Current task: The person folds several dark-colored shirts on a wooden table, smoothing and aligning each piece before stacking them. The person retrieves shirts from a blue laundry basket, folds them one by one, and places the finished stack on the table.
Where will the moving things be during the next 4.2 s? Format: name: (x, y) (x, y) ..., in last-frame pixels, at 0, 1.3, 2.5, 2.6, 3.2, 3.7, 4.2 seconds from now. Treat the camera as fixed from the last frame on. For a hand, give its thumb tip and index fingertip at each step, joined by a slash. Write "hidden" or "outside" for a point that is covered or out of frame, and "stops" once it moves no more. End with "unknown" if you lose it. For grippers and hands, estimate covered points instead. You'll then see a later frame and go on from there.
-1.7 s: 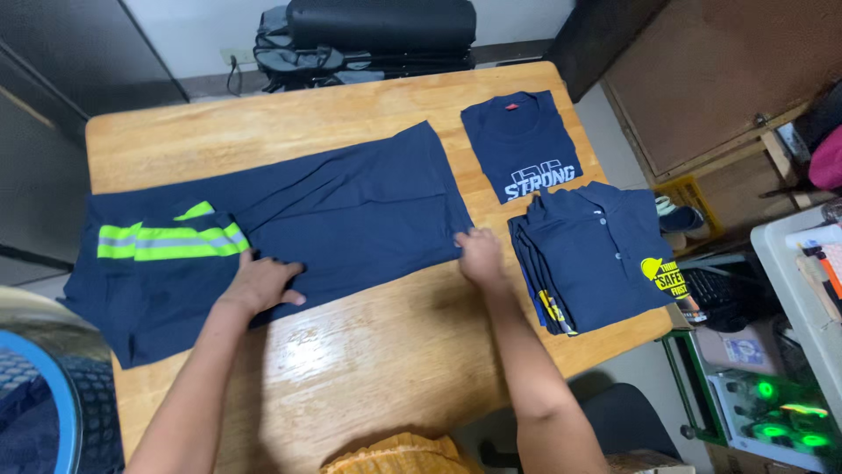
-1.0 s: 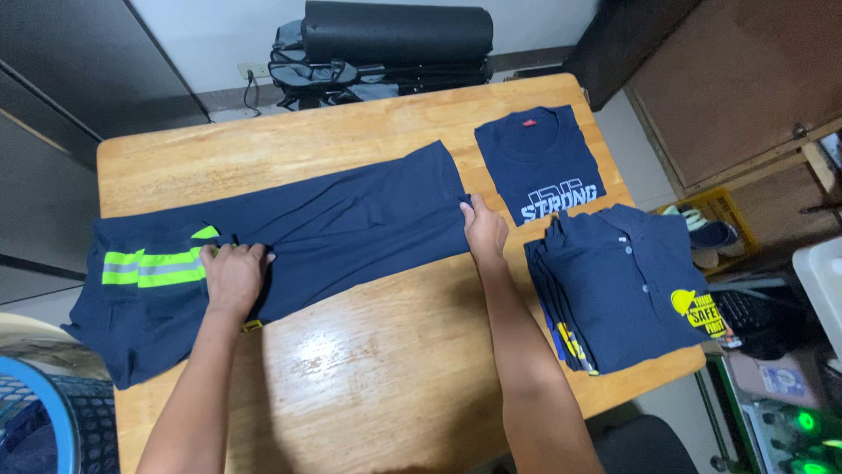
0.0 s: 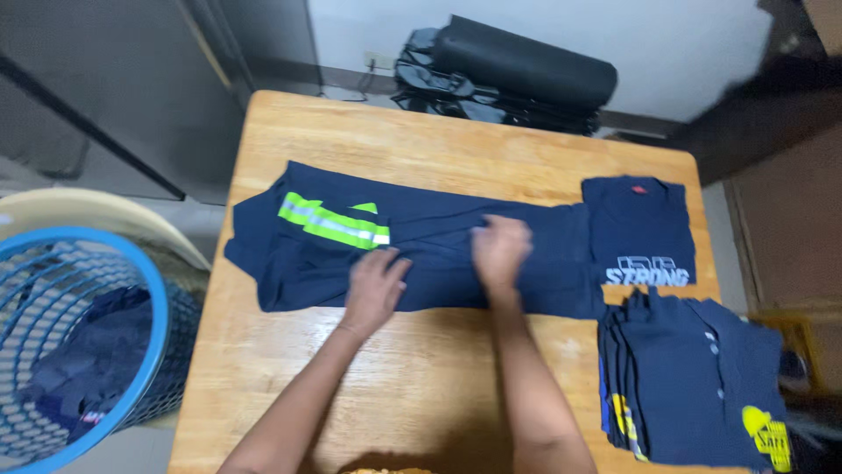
left hand: (402, 286)/(406, 260) (309, 266)/(301, 239) (298, 237)/(280, 241) (292, 235)/(266, 215) (361, 249)/(357, 217) (480, 274)/(491, 252) (481, 255)/(485, 240)
right hand: (478, 231)/(488, 220) (345, 200)/(347, 189) (334, 253)/(327, 229) (341, 249)/(327, 235) (393, 255)/(391, 226) (566, 263)/(590, 252) (566, 251)/(589, 244)

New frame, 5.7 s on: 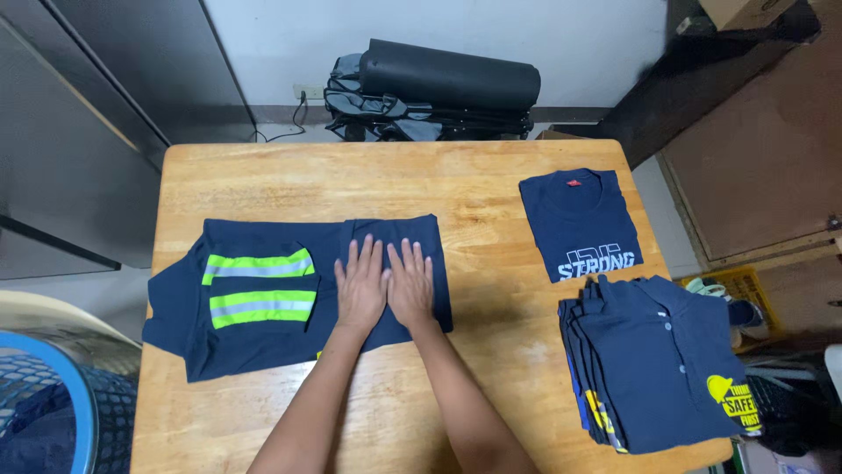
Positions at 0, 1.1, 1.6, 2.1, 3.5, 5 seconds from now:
navy polo shirt with reflective stripes and yellow logo: (313, 290) (299, 294) (360, 290) (351, 295) (351, 290) (402, 291)
left hand: (386, 273)/(379, 242) (425, 273)/(421, 240) (423, 270)/(456, 243) (317, 303)/(312, 263) (349, 269)/(333, 242) (305, 304)/(295, 287)
right hand: (387, 270)/(389, 242) (420, 301)/(417, 281) (457, 256)/(453, 242) (371, 283)/(383, 253) (370, 250)/(391, 227) (408, 347)/(411, 332)

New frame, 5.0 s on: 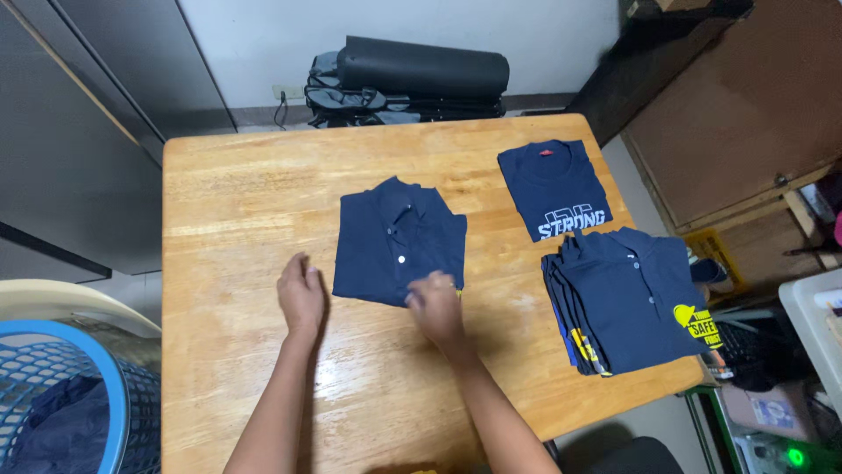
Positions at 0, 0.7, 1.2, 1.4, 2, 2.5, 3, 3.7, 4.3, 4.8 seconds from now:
navy polo shirt with reflective stripes and yellow logo: (400, 246) (396, 254) (392, 254) (396, 255) (389, 254) (398, 254) (410, 259) (598, 294) (597, 281) (623, 293)
left hand: (312, 267)/(301, 253) (381, 277)/(378, 256) (411, 260)/(417, 234) (388, 238)/(391, 227) (403, 231)/(408, 213) (401, 245)/(389, 214) (396, 247)/(392, 242) (609, 317)/(588, 305) (609, 340)/(589, 298) (517, 277)/(508, 268)
right hand: (411, 296)/(412, 281) (401, 247)/(406, 226) (422, 228)/(427, 213) (396, 233)/(402, 214) (410, 252)/(420, 224) (429, 251)/(439, 229) (462, 266)/(464, 249) (671, 309)/(690, 292) (628, 286)/(659, 274) (550, 252)/(561, 234)

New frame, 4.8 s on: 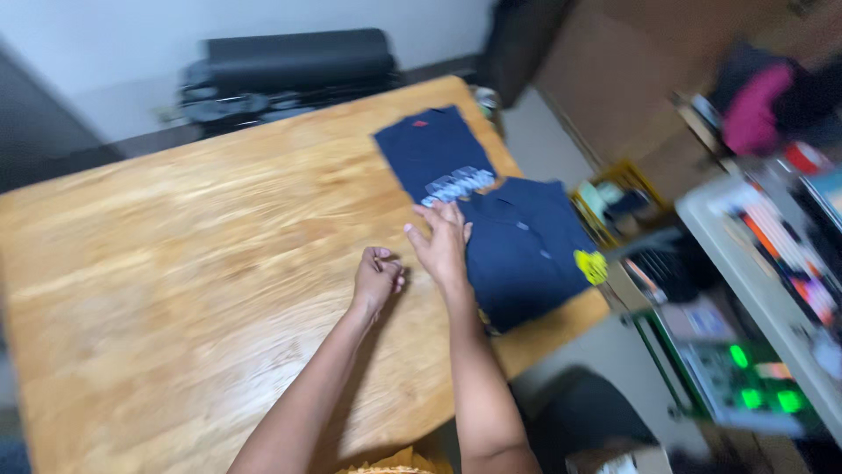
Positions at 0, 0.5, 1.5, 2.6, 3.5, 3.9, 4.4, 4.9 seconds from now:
gray-blue shirt with neon green bands: outside outside outside outside outside (156, 330) (169, 325) (116, 353)
left hand: (398, 261)/(388, 253) (167, 334)/(161, 331) outside outside outside (122, 412)/(86, 386) (188, 394)/(185, 391) (192, 339)/(142, 323)
right hand: (406, 230)/(416, 208) (137, 339)/(129, 324) outside outside outside (242, 207)/(265, 179) (265, 321)/(258, 318) (165, 283)/(170, 276)

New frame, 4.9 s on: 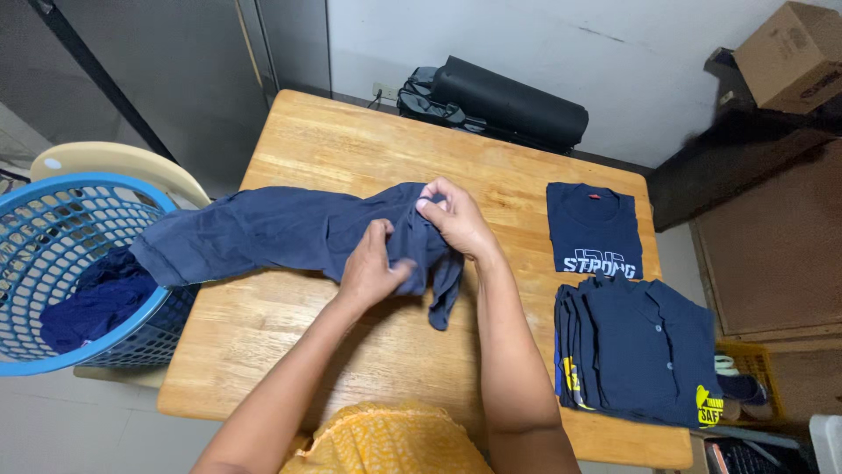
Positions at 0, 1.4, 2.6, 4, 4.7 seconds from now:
gray-blue shirt with neon green bands: (335, 237) (342, 245) (408, 246) (431, 263) (431, 265)
left hand: (408, 258)/(388, 226) (407, 251)/(400, 194) (339, 178)/(312, 154) (367, 273)/(382, 269) (377, 263)/(390, 260)
right hand: (419, 206)/(423, 203) (422, 244)/(411, 234) (469, 225)/(464, 206) (405, 237)/(407, 233) (394, 233)/(398, 230)

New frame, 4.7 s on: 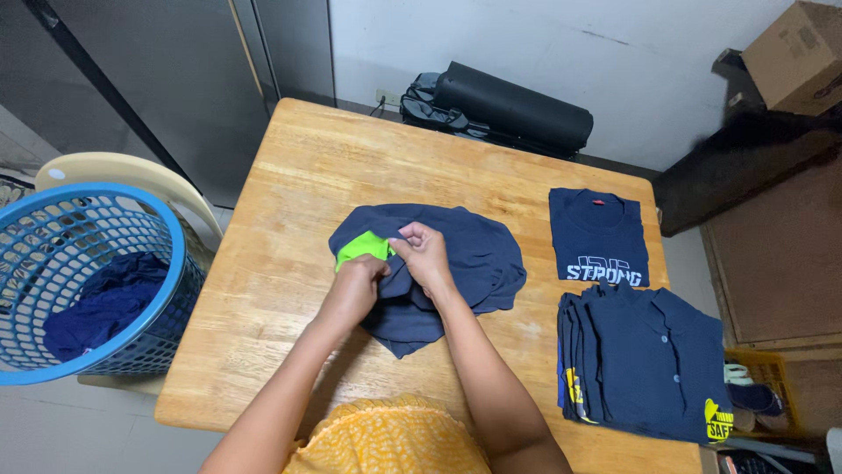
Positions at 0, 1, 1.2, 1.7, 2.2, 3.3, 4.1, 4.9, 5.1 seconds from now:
left hand: (372, 271)/(385, 268) (357, 233)/(355, 224) (359, 230)/(359, 219) (374, 261)/(385, 253) (330, 222)/(346, 211) (353, 238)/(355, 236) (373, 266)/(367, 255) (368, 233)/(366, 233) (355, 222)/(361, 210)
right hand: (391, 241)/(395, 238) (405, 234)/(411, 236) (398, 244)/(404, 242) (415, 244)/(411, 223) (400, 251)/(388, 252) (427, 234)/(431, 237) (414, 218)/(402, 215) (424, 226)/(426, 173) (404, 219)/(399, 213)

